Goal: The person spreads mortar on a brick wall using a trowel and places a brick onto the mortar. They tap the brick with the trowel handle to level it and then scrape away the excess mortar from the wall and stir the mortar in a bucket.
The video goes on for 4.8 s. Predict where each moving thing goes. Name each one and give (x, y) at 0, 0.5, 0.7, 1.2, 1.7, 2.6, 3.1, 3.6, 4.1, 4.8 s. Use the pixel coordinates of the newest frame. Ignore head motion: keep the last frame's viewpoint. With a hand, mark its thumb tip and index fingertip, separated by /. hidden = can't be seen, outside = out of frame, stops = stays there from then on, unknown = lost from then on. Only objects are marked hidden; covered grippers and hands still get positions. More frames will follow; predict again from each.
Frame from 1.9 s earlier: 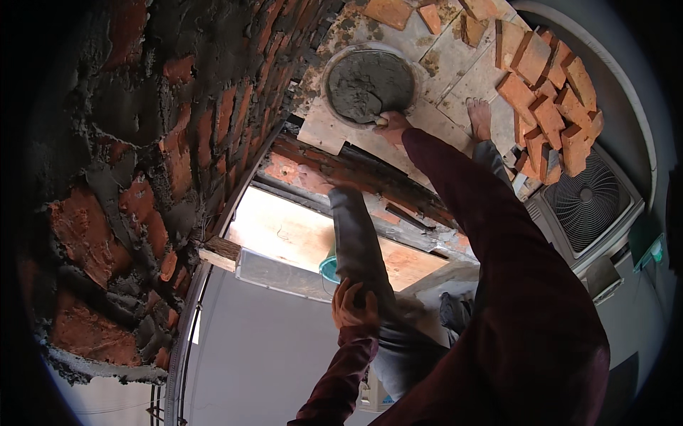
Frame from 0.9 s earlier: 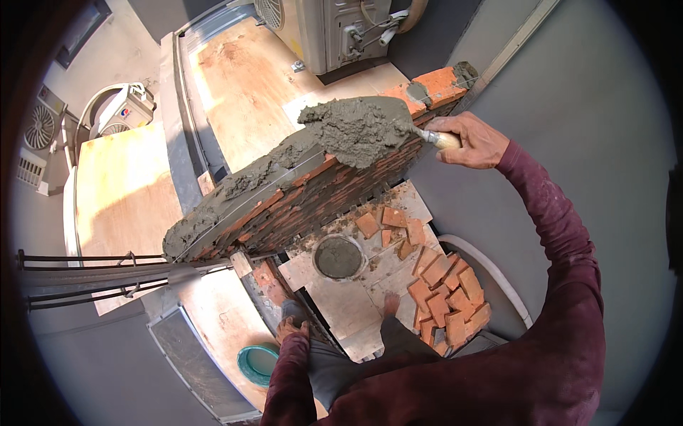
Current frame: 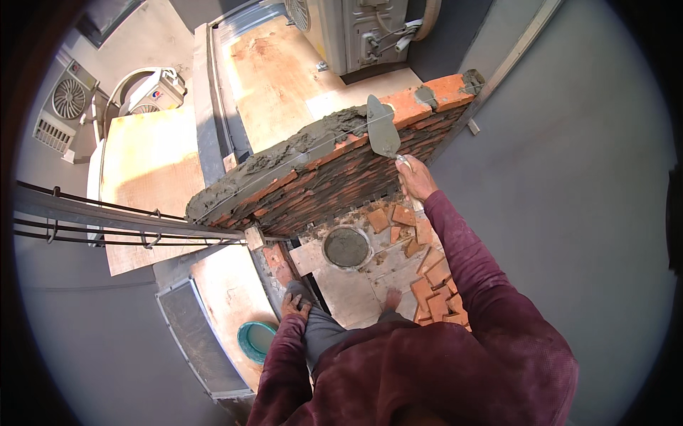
steel trowel with wooden handle: (387, 138) (374, 167) (363, 146) (349, 169) (325, 188) (296, 214) (321, 191) (327, 176) (362, 250) (441, 294)
left hand: (310, 305)/(300, 295) (314, 382)/(313, 378) (330, 387)/(330, 384) (326, 386)/(325, 383) (310, 373)/(310, 369) (307, 364)/(308, 360) (314, 352)/(315, 349) (311, 343)/(312, 340) (316, 361)/(320, 361) (340, 362)/(340, 339)
right hand: (397, 168)/(396, 172) (386, 190)/(389, 185) (378, 170)/(377, 170) (355, 192)/(354, 198) (329, 215)/(329, 214) (308, 240)/(317, 233) (330, 219)/(343, 214) (343, 200)/(357, 195) (360, 276)/(368, 269) (430, 315)/(439, 309)

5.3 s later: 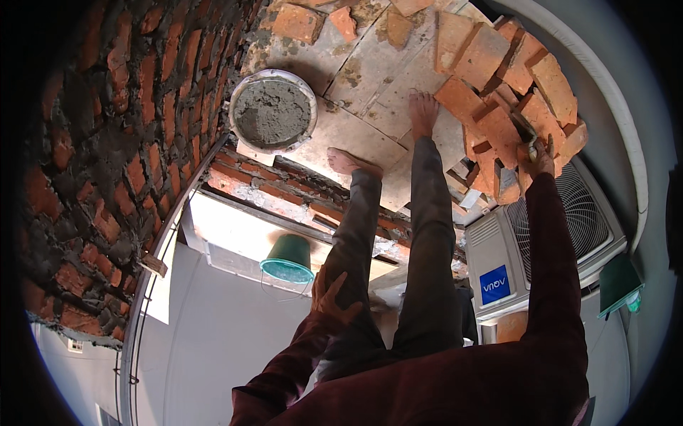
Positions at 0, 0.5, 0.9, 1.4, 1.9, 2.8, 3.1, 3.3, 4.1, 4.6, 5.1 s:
steel trowel with wooden handle: (526, 132) (536, 119) hidden hidden hidden (247, 211) (248, 209) (122, 323) (53, 314) (47, 307) (46, 306)
red clay brick: (529, 174) (529, 170) (494, 362) hidden (71, 339) (93, 314) (93, 312) (90, 316) (93, 338) (89, 323) (89, 331)
left hand: (359, 307)/(346, 272) (358, 299)/(344, 268) (453, 300)/(430, 192) unknown
right hand: (523, 160)/(532, 142) (525, 158)/(539, 137) (565, 283)/(611, 212) unknown

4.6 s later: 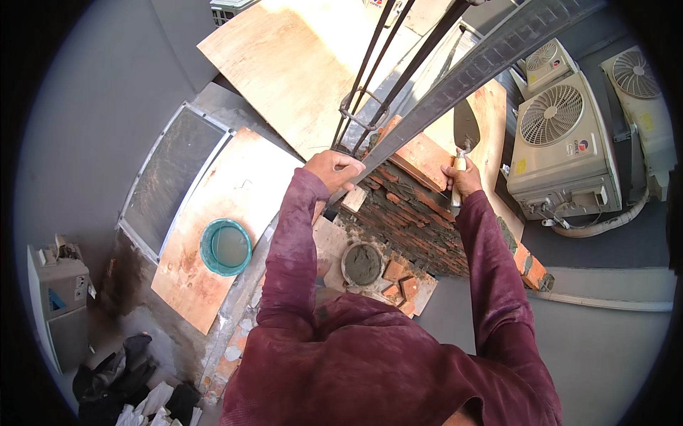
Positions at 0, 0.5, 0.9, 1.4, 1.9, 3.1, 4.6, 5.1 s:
steel trowel with wooden handle: (465, 136) (465, 134) (472, 143) (473, 141) (514, 120) (507, 128) (491, 128) (494, 124)
left hand: (356, 169)/(356, 173) (377, 92)/(379, 95) (391, 127)/(391, 126) (398, 126)/(401, 128) (398, 127)/(403, 126) (396, 128)/(402, 126) (394, 125)/(402, 126) (393, 120)/(400, 122)
right hand: (444, 168)/(456, 151) (441, 169)/(456, 152) (441, 171)/(458, 154) (446, 167)/(463, 150) (454, 115)/(456, 111) (432, 126)/(437, 118) (438, 145)/(441, 137) (426, 132)/(431, 125)

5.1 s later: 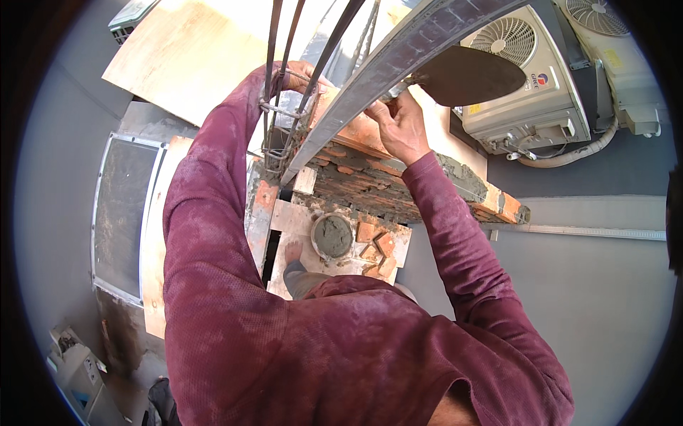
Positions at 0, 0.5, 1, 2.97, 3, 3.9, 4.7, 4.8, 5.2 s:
steel trowel with wooden handle: (446, 77) (430, 72) (446, 81) (321, 176) (319, 173) (387, 247) (412, 104) (397, 112) (402, 116)
red clay brick: (357, 130) (348, 128) (355, 127) (324, 81) (325, 81) (331, 96) (351, 117) (356, 121) (356, 122)
left hand: (325, 91)/(333, 89) (322, 91)/(328, 89) (320, 90)/(321, 92) (343, 84)/(321, 55) (342, 86)/(321, 56) (342, 99)/(322, 69) (335, 138)/(331, 127) (344, 140)/(334, 131) (346, 133)/(339, 133)
right hand: (366, 100)/(370, 89) (366, 102)/(369, 91) (378, 105)/(380, 94) (310, 212)/(315, 205) (307, 209)/(313, 202) (385, 273)/(390, 264) (412, 161)/(420, 144) (404, 160)/(410, 144) (412, 158)/(418, 146)

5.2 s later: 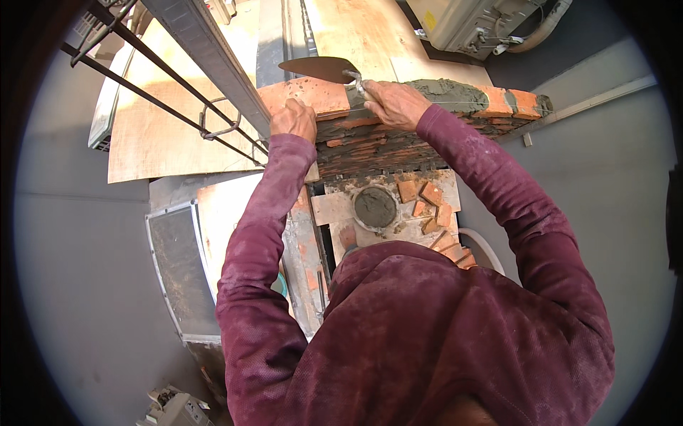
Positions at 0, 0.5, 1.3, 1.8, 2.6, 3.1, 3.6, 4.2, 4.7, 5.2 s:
steel trowel with wooden handle: (333, 71) (331, 74) (329, 86) (325, 84) (316, 89) (435, 277) (385, 291) (389, 290) (460, 280) (461, 238)
red clay brick: (305, 100) (303, 101) (304, 101) (303, 96) (302, 95) (290, 97) stops
red clay brick: hidden hidden hidden hidden hidden (443, 292) (443, 292) (443, 281) (505, 174) (407, 76)
left hand: (300, 115)/(295, 118) (302, 118)/(292, 118) (306, 127)/(291, 112) (307, 123)/(293, 107) (299, 126)/(289, 106) (383, 235)/(379, 222) (430, 284)/(440, 286) (440, 279)/(446, 274) (498, 184)/(500, 140) (392, 89)/(408, 46)
right hand: (366, 101)/(368, 87) (365, 108)/(365, 91) (371, 120)/(364, 96) (374, 117)/(362, 89) (366, 130)/(359, 105) (417, 287)/(419, 290) (378, 296)/(376, 297) (380, 298)/(378, 301) (451, 292)/(452, 292) (451, 257)/(453, 258)

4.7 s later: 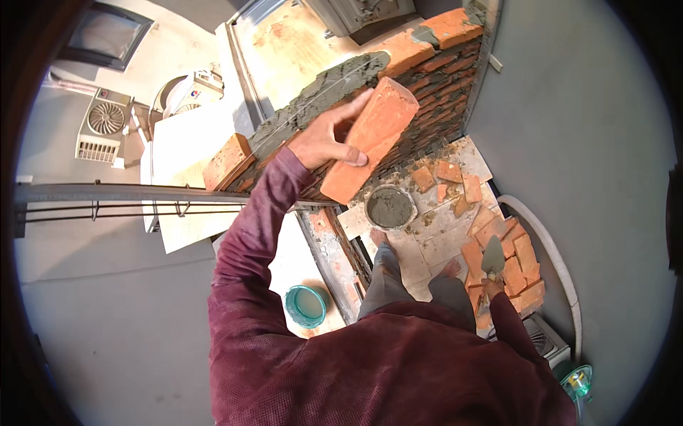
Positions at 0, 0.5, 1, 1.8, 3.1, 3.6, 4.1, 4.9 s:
steel trowel with wooden handle: (493, 262) (458, 217) (435, 184) (255, 60) (250, 90) (233, 87) (253, 61) (259, 75)
red clay brick: (370, 140) (270, 107) (277, 118) (278, 121) (281, 122) (280, 127) (282, 121) (284, 123)
left hand: (362, 158)/(371, 100) (268, 125)/(268, 77) (277, 137)/(279, 92) (265, 141)/(260, 112) (269, 138)/(261, 123) (267, 136)/(258, 123) stops
right hand: (483, 279)/(486, 278) (452, 243)/(455, 243) (432, 216)/(436, 216) (243, 85)/(248, 74) (245, 114)/(255, 104) (231, 110)/(241, 97) (250, 89)/(256, 79) (252, 97)/(260, 91)

